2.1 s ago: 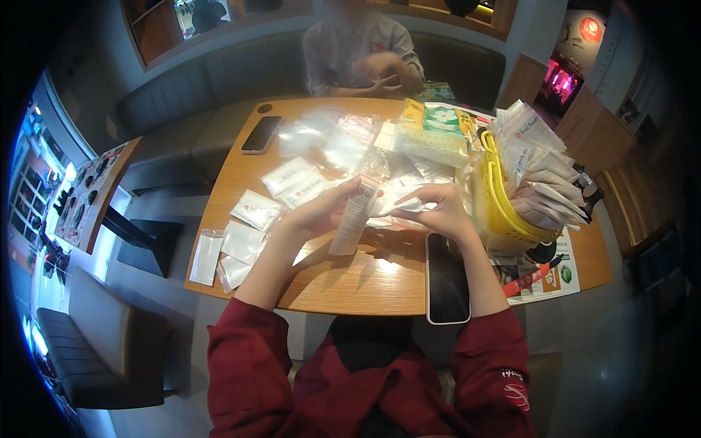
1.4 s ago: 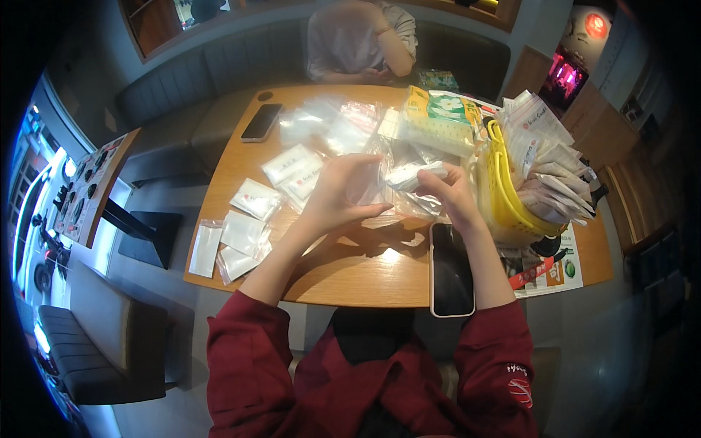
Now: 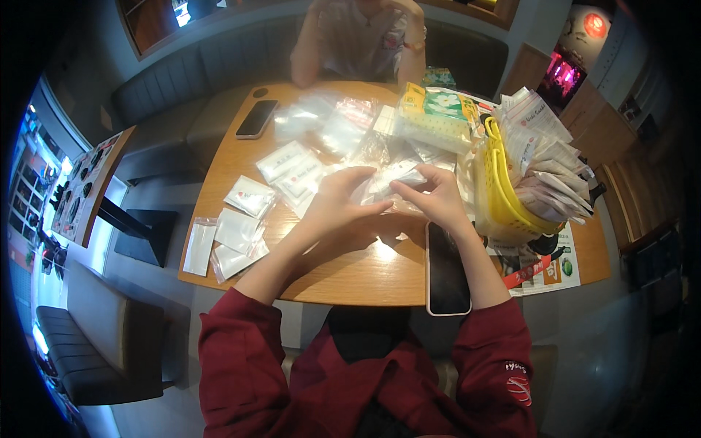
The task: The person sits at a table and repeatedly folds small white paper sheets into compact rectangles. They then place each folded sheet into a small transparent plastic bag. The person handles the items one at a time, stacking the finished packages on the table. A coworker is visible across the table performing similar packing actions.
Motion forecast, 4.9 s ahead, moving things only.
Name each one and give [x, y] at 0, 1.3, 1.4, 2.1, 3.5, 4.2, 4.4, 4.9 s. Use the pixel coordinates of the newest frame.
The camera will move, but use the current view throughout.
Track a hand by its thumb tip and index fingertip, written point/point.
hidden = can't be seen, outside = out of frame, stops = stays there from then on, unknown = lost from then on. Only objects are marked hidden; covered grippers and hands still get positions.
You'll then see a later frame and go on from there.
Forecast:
clear zip bag with white napkin: [370, 193] [372, 191] [372, 192] [382, 191] [386, 201] [384, 205] [387, 203] [369, 201]
white wet wipe packet: [394, 180] [388, 180] [388, 181] [398, 182] [395, 194] [389, 200] [391, 197] hidden
left hand: [382, 204]/[371, 171] [378, 205]/[377, 160] [379, 207]/[378, 161] [383, 206]/[380, 162] [388, 219]/[387, 175] [386, 225]/[393, 181] [389, 224]/[393, 177] [374, 215]/[374, 173]
right hand: [397, 187]/[401, 182] [403, 189]/[389, 187] [404, 189]/[388, 190] [409, 177]/[407, 163] [399, 202]/[402, 207] [383, 210]/[390, 220] [390, 207]/[393, 209] [374, 203]/[373, 198]

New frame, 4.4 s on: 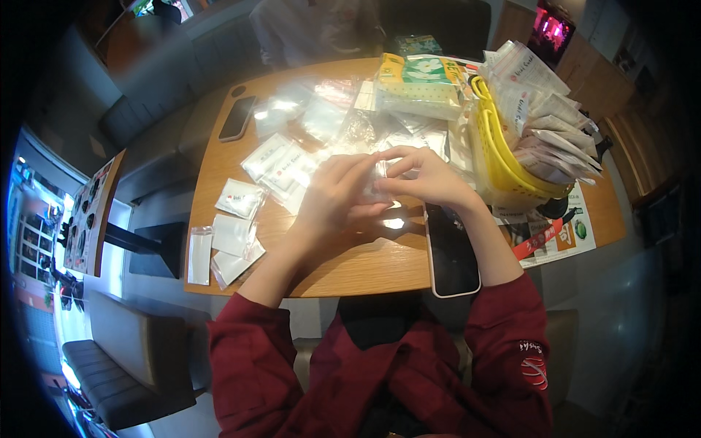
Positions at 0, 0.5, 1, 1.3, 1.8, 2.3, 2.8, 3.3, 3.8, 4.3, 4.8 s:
clear zip bag with white napkin: [375, 184] [356, 185] [338, 166] [334, 167] [352, 173] [368, 171] [351, 171] [359, 173] [369, 181] [373, 176] [365, 175]
small wrapped toothpick: hidden hidden hidden hidden hidden hidden [359, 151] [378, 164] [378, 170] hidden hidden
left hand: [381, 206]/[375, 156] [365, 198]/[356, 154] [352, 180]/[339, 139] [348, 180]/[335, 142] [367, 183]/[353, 145] [385, 189]/[368, 148] [369, 177]/[350, 136] [372, 185]/[357, 139] [380, 197]/[372, 151] [380, 198]/[373, 153] [378, 192]/[361, 140]
right hand: [378, 188]/[383, 189] [361, 186]/[360, 181] [641, 149]/[638, 144] [542, 123]/[546, 132] [546, 139]/[549, 139] [613, 141]/[612, 136] [386, 154]/[374, 142] [394, 164]/[386, 159] [380, 178]/[372, 174] [381, 177]/[387, 166] [378, 172]/[373, 170]

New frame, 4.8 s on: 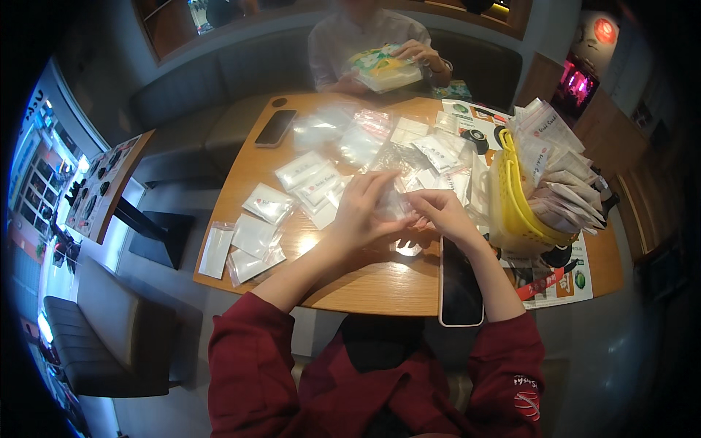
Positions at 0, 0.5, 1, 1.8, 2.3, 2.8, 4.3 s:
clear zip bag with white napkin: [395, 204] [391, 216] [395, 218] [394, 224] [396, 224] [394, 222] [393, 245]
white wet wipe packet: hidden [391, 221] [396, 223] [395, 227] [397, 227] [394, 225] [391, 248]
left hand: [404, 221]/[398, 172] [396, 195]/[398, 192] [399, 201]/[402, 192] [398, 200]/[400, 202] [392, 195]/[390, 200] [397, 201]/[395, 199] [401, 204]/[399, 222]
right hand: [407, 203]/[402, 201] [415, 194]/[412, 196] [418, 193]/[413, 196] [411, 199]/[410, 198] [411, 201]/[408, 200] [408, 204]/[406, 203] [410, 209]/[424, 227]

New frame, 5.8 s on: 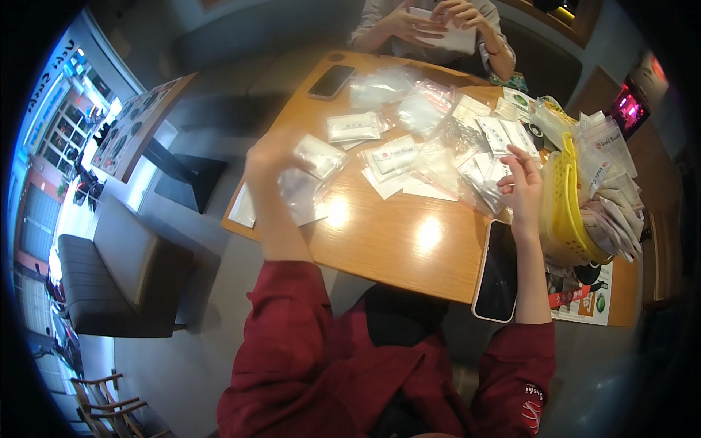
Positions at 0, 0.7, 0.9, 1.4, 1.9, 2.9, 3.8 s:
clear zip bag with white napkin: [299, 195] [377, 177] [424, 176] [434, 225] stops
left hand: [311, 170]/[296, 133] [370, 190]/[362, 159] [410, 189]/[413, 155] [459, 213]/[443, 212] stops
right hand: [510, 159]/[507, 149] [492, 165]/[488, 158] [496, 161]/[491, 155] [492, 138]/[493, 132] [543, 118]/[544, 116] [557, 128]/[561, 125] [551, 96]/[560, 99]

